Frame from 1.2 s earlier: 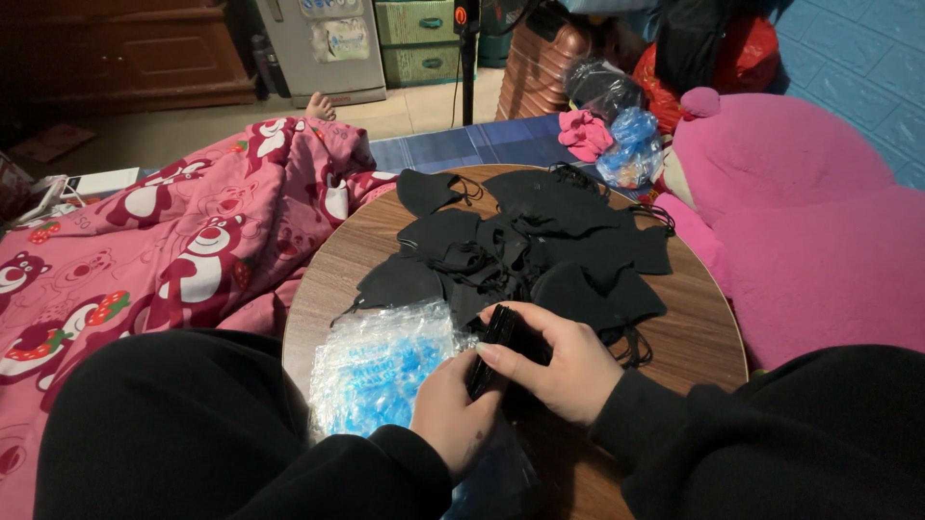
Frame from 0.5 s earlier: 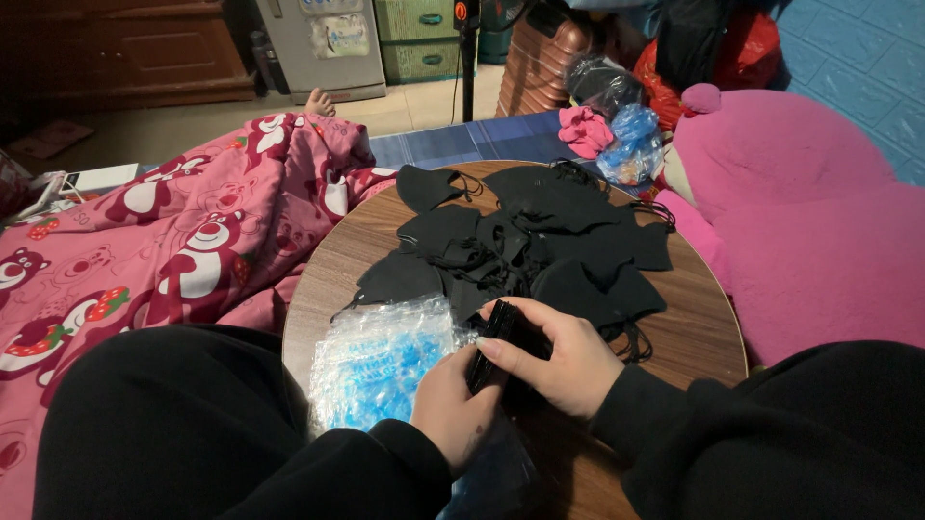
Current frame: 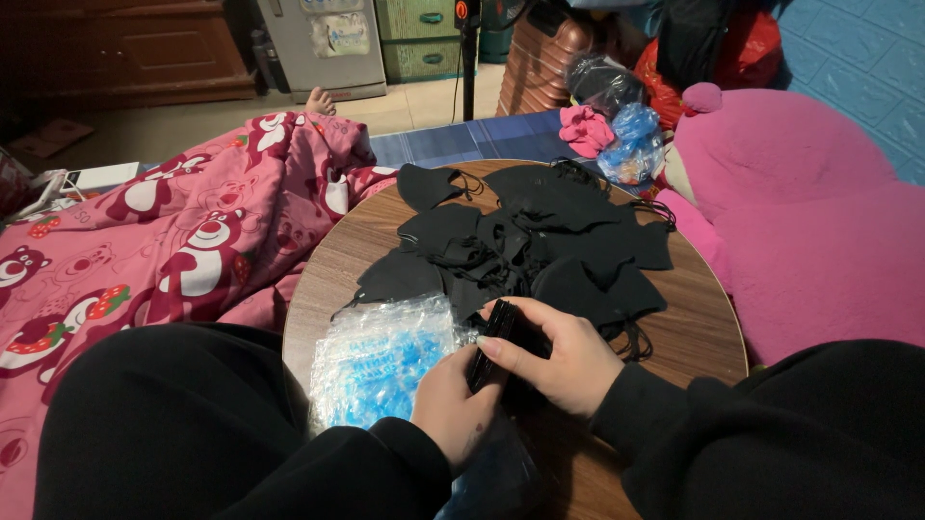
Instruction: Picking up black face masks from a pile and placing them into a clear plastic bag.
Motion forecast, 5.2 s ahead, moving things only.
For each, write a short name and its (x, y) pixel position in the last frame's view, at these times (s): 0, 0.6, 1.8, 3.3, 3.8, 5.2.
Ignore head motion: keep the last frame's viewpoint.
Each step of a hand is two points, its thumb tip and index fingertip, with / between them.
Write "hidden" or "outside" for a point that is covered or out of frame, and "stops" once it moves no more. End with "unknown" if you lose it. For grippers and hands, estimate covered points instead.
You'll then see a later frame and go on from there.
stack of folded black face masks: (503, 344) (500, 345) (522, 348) (527, 373) (529, 355) (509, 376)
clear plastic bag: (397, 371) (397, 371) (430, 381) (443, 367) (451, 333) (466, 319)
left hand: (493, 379)/(499, 376) (496, 368)/(495, 389) (405, 390)/(381, 364) (447, 353)/(432, 337) (413, 282)/(397, 283) (466, 335)/(482, 330)
right hand: (493, 348)/(486, 315) (511, 355)/(495, 308) (536, 320)/(531, 328) (534, 336)/(542, 351) (536, 317)/(539, 327) (526, 364)/(511, 352)

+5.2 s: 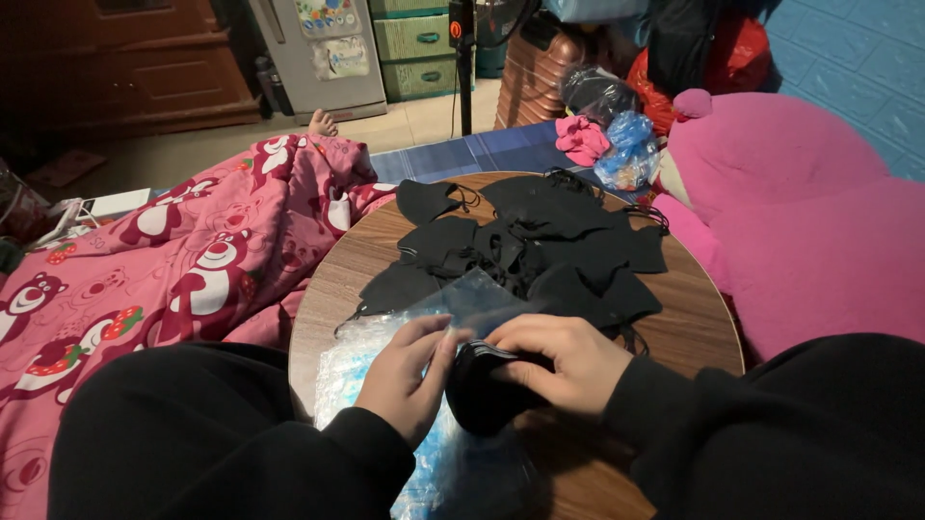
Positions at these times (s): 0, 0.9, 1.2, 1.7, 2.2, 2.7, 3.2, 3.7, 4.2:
stack of folded black face masks: (496, 384) (522, 377) (529, 354) (509, 353) (488, 337) (522, 357) (493, 364) (478, 328) (499, 322)
clear plastic bag: (451, 329) (461, 302) (463, 297) (463, 306) (519, 331) (540, 337) (530, 357) (484, 316) (512, 306)
left hand: (453, 346)/(470, 340) (473, 355)/(494, 318) (498, 377)/(515, 330) (491, 362)/(503, 320) (571, 420)/(597, 365) (513, 361)/(513, 321) (438, 324)/(449, 359) (411, 309)/(426, 331) (491, 358)/(504, 365)
right hand: (512, 372)/(497, 360) (527, 320)/(515, 336) (542, 305)/(529, 322) (517, 321)/(499, 326) (543, 309)/(525, 328) (525, 321)/(518, 311) (513, 338)/(502, 328) (542, 280)/(524, 311) (526, 312)/(522, 305)

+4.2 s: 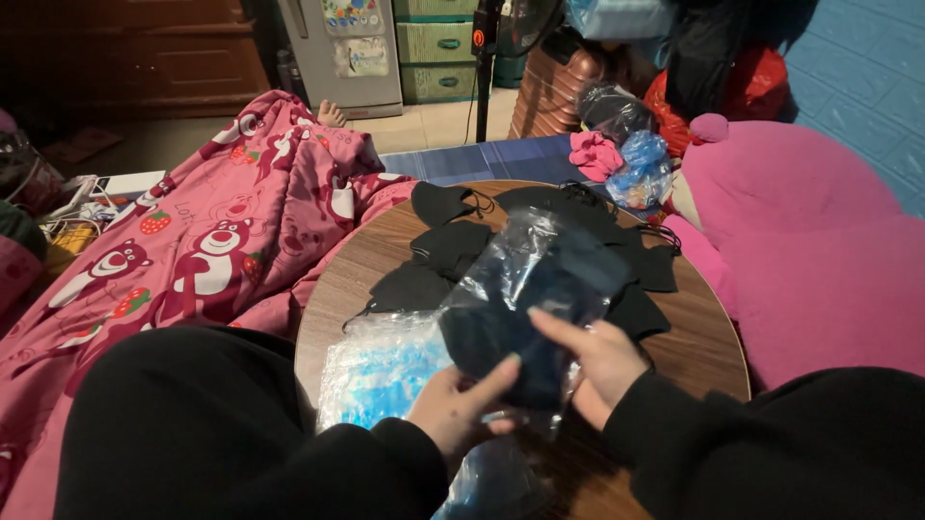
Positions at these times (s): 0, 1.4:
stack of folded black face masks: (517, 329) (559, 353)
clear plastic bag: (532, 315) (544, 343)
left hand: (510, 365)/(519, 373) (372, 296)/(409, 304)
right hand: (545, 321)/(540, 314) (619, 318)/(615, 308)

